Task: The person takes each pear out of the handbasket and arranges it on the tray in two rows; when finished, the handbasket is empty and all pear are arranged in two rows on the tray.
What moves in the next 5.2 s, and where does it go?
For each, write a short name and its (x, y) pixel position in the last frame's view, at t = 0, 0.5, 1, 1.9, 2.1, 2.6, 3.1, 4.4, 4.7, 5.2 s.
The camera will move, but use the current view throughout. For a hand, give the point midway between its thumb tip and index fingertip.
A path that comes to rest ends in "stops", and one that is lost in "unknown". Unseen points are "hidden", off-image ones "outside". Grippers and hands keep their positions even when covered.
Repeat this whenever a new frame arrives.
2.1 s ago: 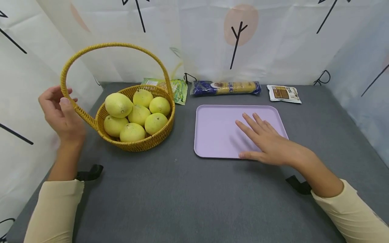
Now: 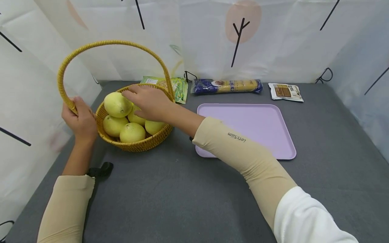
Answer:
yellow pear: (118, 105) (118, 105) (117, 105) (131, 98) (138, 97) (155, 99) (173, 95) (208, 106) stops
right hand: (127, 102) (117, 100) (117, 103) (128, 98) (134, 97) (151, 96) (169, 91) (205, 104) (206, 104) (206, 99)

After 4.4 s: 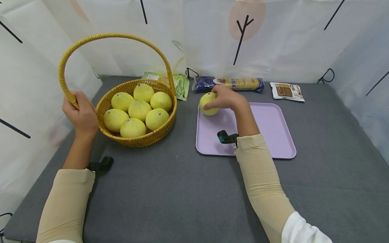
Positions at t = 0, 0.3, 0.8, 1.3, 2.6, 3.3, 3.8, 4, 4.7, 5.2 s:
yellow pear: (157, 119) (157, 119) (157, 119) (157, 119) (157, 119) (157, 119) (155, 120) (155, 119) (156, 116) (163, 106)
right hand: (207, 102) (207, 102) (207, 97) (175, 103) (158, 110) (150, 119) (148, 119) (148, 118) (148, 111) (154, 99)

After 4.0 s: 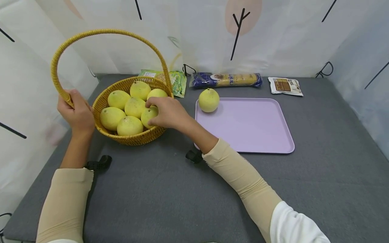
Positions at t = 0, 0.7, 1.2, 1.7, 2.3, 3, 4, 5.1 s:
yellow pear: (151, 117) (152, 113) (158, 103) (163, 103) (175, 100) (212, 83) (233, 97) (226, 100)
right hand: (145, 116) (144, 109) (149, 96) (155, 95) (166, 93) (209, 77) (228, 92) (221, 95)

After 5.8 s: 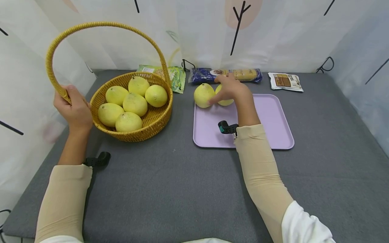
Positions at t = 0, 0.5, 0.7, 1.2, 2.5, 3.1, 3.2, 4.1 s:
yellow pear: (156, 96) (156, 96) (156, 96) (156, 96) (156, 96) (154, 97) (154, 98) (148, 103)
right hand: (211, 91) (211, 91) (211, 90) (212, 81) (151, 97) (150, 99) (150, 99) (140, 97)

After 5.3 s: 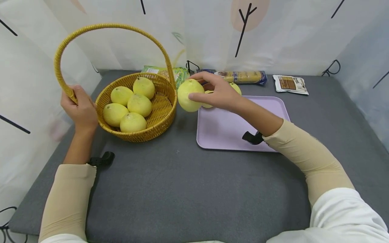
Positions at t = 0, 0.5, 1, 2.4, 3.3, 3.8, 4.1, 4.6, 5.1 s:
yellow pear: (191, 95) (215, 97) (244, 83) (252, 97) stops
right hand: (188, 88) (215, 88) (245, 75) (253, 91) (240, 81) (214, 86) (194, 91) (149, 111) (125, 123)

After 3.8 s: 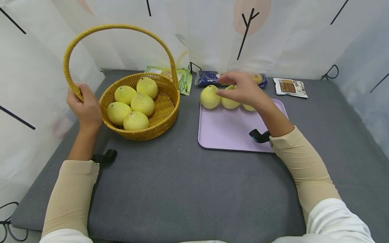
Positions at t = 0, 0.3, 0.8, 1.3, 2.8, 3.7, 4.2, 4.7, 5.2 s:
yellow pear: (136, 122) (136, 122) (136, 122) (136, 122) (137, 121) (144, 109) (151, 103) (165, 100) (189, 98)
right hand: (217, 88) (197, 92) (153, 110) (130, 121) (133, 121) (141, 103) (150, 96) (164, 93) (189, 94)

